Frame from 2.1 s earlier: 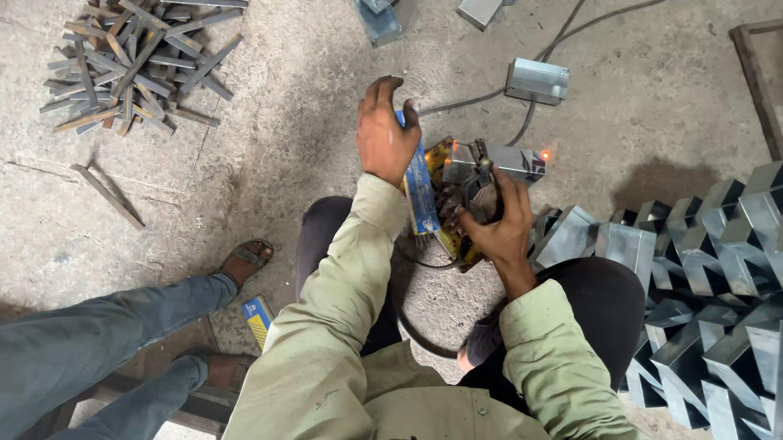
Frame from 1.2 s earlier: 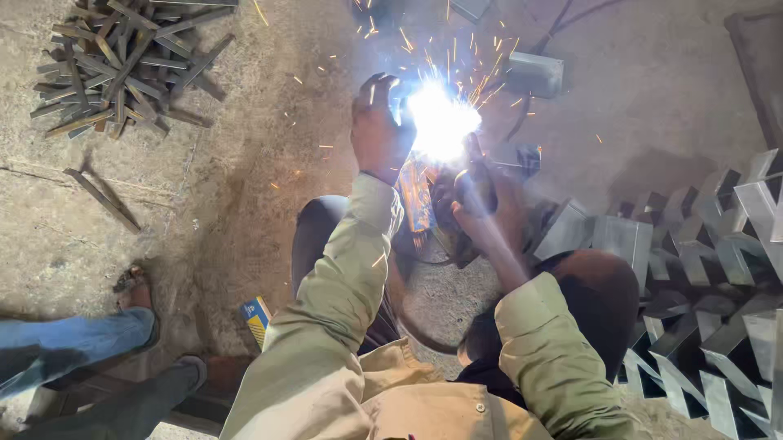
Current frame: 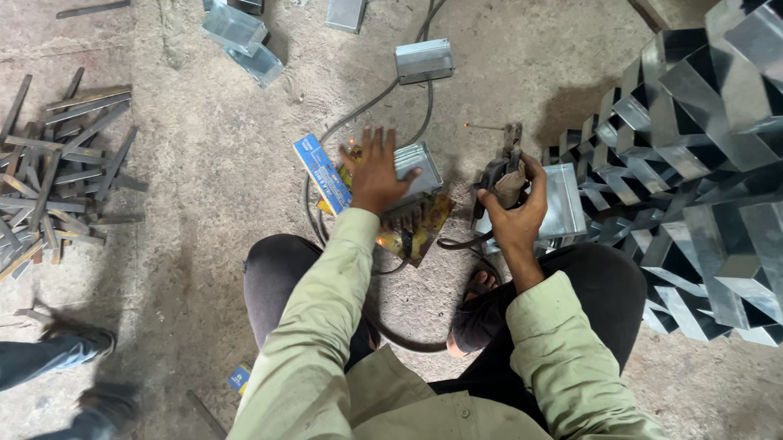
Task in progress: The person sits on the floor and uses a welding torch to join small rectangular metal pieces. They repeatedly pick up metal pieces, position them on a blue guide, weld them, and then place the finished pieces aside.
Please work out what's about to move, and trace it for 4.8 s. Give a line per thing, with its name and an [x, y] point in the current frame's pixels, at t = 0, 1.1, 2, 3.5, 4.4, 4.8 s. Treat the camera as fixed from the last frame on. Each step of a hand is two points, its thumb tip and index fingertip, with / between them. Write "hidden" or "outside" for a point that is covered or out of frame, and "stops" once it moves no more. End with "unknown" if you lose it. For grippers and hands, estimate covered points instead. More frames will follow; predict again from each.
welding electrode holder: [507, 174] [484, 181] [483, 187] [415, 168] [399, 174] [401, 168]
small rectangular sheet-metal box: [406, 171] [407, 140] [408, 148] [427, 153] [420, 146] [422, 142]
left hand: [418, 169]/[390, 133] [400, 173]/[402, 142] [403, 172]/[401, 149] [426, 186]/[444, 174] [410, 186]/[436, 168] [414, 185]/[440, 166]
right hand: [481, 192]/[522, 156] [470, 206]/[496, 160] [471, 211]/[494, 168] [409, 199]/[421, 152] [398, 202]/[401, 155] [401, 199]/[404, 152]

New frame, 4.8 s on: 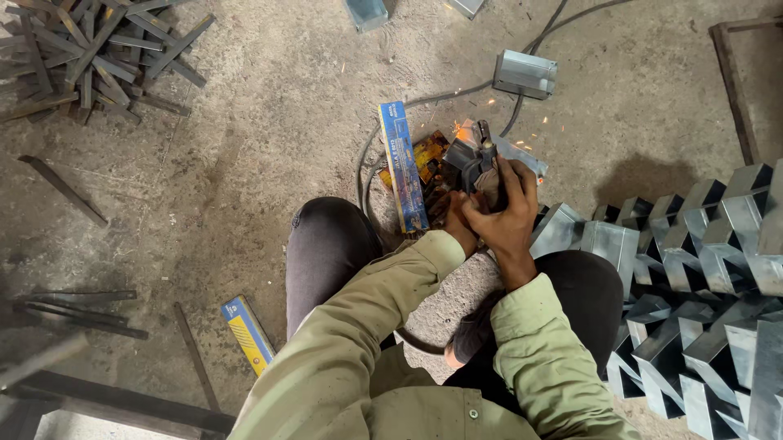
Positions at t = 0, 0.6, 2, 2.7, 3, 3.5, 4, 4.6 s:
welding electrode holder: [487, 169] [482, 172] [488, 186] [499, 185] [519, 197] [552, 218] [601, 285] [598, 345]
small rectangular sheet-metal box: [498, 156] [496, 158] [504, 171] [515, 172] [505, 178] [487, 188] [481, 208] [567, 58]
left hand: [456, 189]/[490, 187] [460, 189]/[495, 187] [466, 204]/[501, 199] [490, 213]/[502, 203] [505, 228]/[515, 220] [475, 219]/[483, 204] [470, 199]/[474, 195] [538, 129]/[552, 119]
right hand: [466, 195]/[500, 157] [461, 197]/[495, 158] [466, 211]/[501, 171] [472, 207]/[513, 168] [481, 207]/[523, 171] [531, 223]/[569, 212] [594, 279]/[606, 278] [599, 349]/[603, 336]

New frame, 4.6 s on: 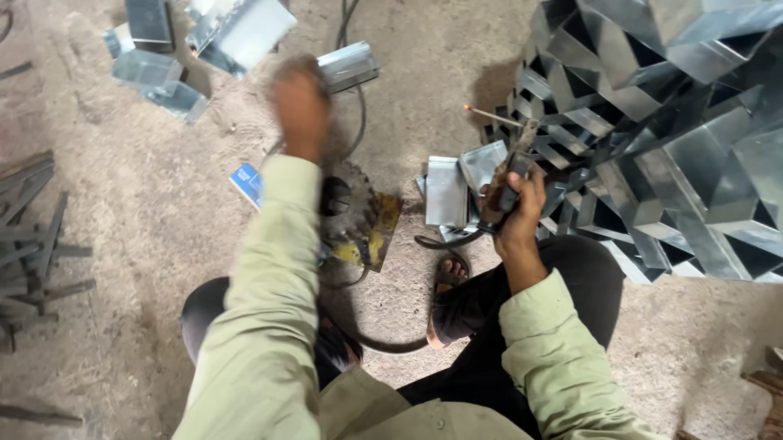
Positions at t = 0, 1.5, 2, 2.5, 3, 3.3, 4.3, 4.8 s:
welding electrode holder: [514, 174] [388, 179] [382, 182] [383, 181] [387, 181] [394, 170] [333, 216] [337, 213]
small rectangular sheet-metal box: [245, 34] [223, 127] stops
small rectangular sheet-metal box: hidden [317, 185] [302, 197] [292, 210] [292, 210] [292, 210] [292, 210] [324, 201]
left hand: [315, 84]/[314, 67] [327, 195]/[314, 162] [294, 163]/[272, 143] [236, 155]/[227, 148] [240, 161]/[225, 153] [231, 161]/[220, 155] [184, 187]/[180, 183] [181, 189]/[175, 185]
right hand: [513, 177]/[513, 162] [378, 206]/[398, 157] [371, 208]/[387, 159] [373, 207]/[388, 159] [377, 210]/[390, 164] [377, 201]/[402, 152] [333, 240]/[328, 198] [333, 239]/[330, 195]

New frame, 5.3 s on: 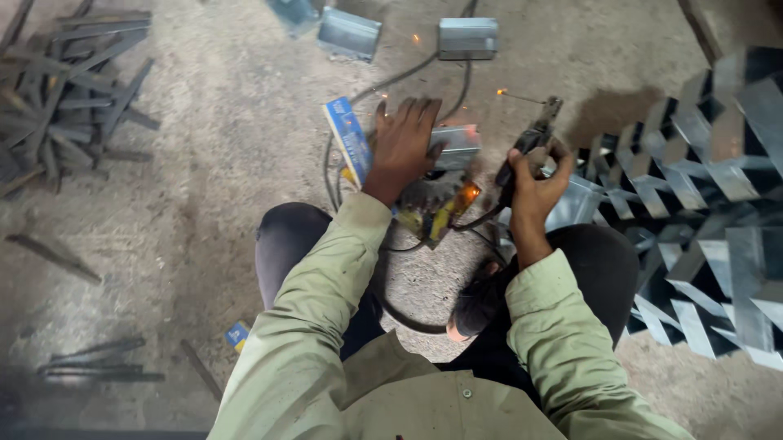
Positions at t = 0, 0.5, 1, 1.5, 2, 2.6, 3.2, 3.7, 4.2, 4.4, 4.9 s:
welding electrode holder: [532, 144] [544, 156] [533, 161] [520, 168] [509, 163] [514, 157] [512, 148] [549, 145] [427, 130] [421, 127] [421, 119]
small rectangular sheet-metal box: [443, 148] [432, 133] [434, 169] [445, 121] [446, 119] [444, 116] [438, 111] [446, 111] [441, 106] [427, 105] [433, 102]
left hand: [439, 144]/[434, 103] [431, 155]/[426, 138] [410, 148]/[415, 146] [428, 143]/[431, 124] [427, 152]/[434, 120] [442, 157]/[430, 162] [430, 154]/[429, 155] [448, 160]/[464, 138] [455, 164]/[467, 144] [436, 155]/[462, 143] [463, 159]/[478, 143]
right hand: [516, 153]/[549, 140] [522, 164]/[559, 153] [512, 171]/[548, 158] [494, 184]/[539, 156] [486, 180]/[526, 149] [488, 174]/[529, 144] [486, 170]/[526, 137] [576, 140]/[546, 124] [419, 173]/[436, 114] [412, 169]/[429, 112] [423, 171]/[433, 112]

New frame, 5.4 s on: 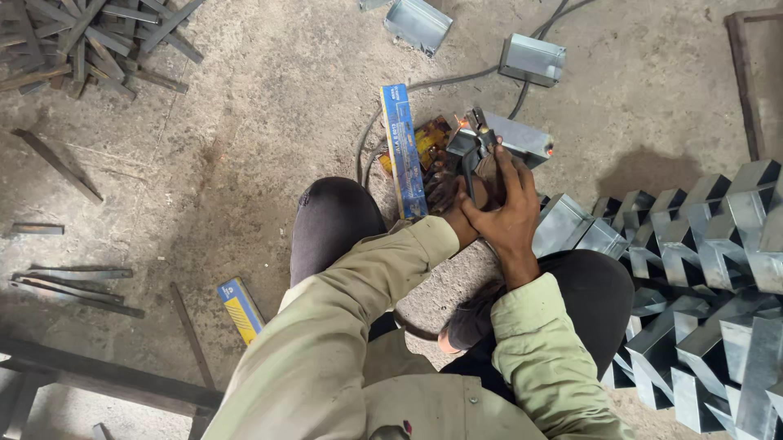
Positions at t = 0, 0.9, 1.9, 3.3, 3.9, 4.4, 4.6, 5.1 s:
welding electrode holder: [483, 156] [498, 152] [621, 193] [659, 174] [604, 151] [649, 173] [656, 193] [662, 198]
small rectangular sheet-metal box: [503, 141] [497, 140] [470, 167] [478, 110] [478, 110] [477, 81] outside outside
small rectangular sheet-metal box: hidden hidden hidden [546, 196] [546, 196] [546, 196] [546, 196] [523, 217]
left hand: [504, 206]/[516, 193] [511, 192]/[508, 186] [484, 159]/[482, 158] [472, 416]/[518, 389] [469, 255]/[487, 250] [442, 97]/[447, 100] [511, 4]/outside [483, 211]/[486, 207]
right hand: [464, 194]/[500, 146] [467, 187]/[523, 154] [578, 208]/[638, 211] [625, 182]/[676, 189] [594, 153]/[619, 159] [621, 181]/[652, 191] [630, 200]/[657, 212] [636, 208]/[666, 218]

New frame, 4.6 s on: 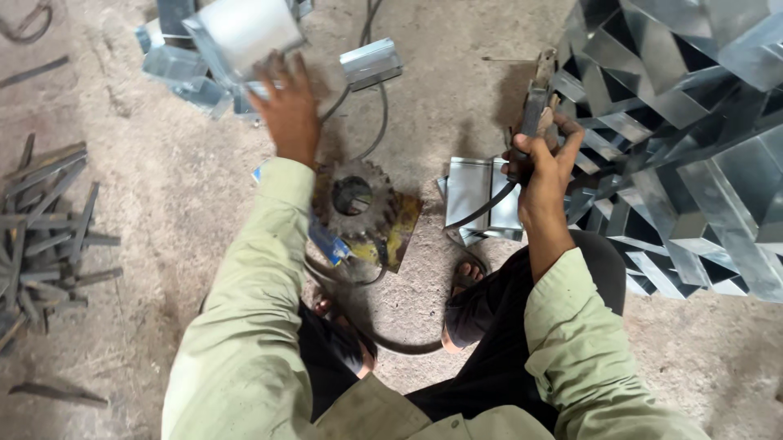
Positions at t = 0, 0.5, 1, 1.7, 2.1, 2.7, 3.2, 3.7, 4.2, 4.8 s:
welding electrode holder: [536, 110] [539, 118] [476, 137] [398, 207] [395, 211] [392, 203] [405, 161] [296, 247] [287, 245] [291, 251]
small rectangular sheet-metal box: [248, 33] [230, 0] [230, 0] hidden hidden hidden hidden hidden hidden hidden
small rectangular sheet-metal box: [469, 192] [479, 198] [356, 198] [298, 229] [296, 217] [289, 214] [283, 223] [303, 216] [293, 209] [289, 221]
left hand: [303, 98]/[301, 70] [455, 207]/[455, 200] [338, 207]/[341, 181] [336, 240]/[326, 206] [345, 236]/[341, 235] [344, 234]/[341, 233] [348, 226]/[350, 192] [377, 224]/[370, 207] [369, 223]/[377, 208] [385, 233]/[388, 221]
right hand: [523, 138]/[555, 116] [527, 149]/[561, 123] [468, 151]/[497, 134] [392, 234]/[407, 186] [389, 236]/[401, 188] [384, 231]/[387, 188] [391, 187]/[412, 143] [312, 274]/[288, 234] [307, 269]/[283, 233] [311, 274]/[287, 240]

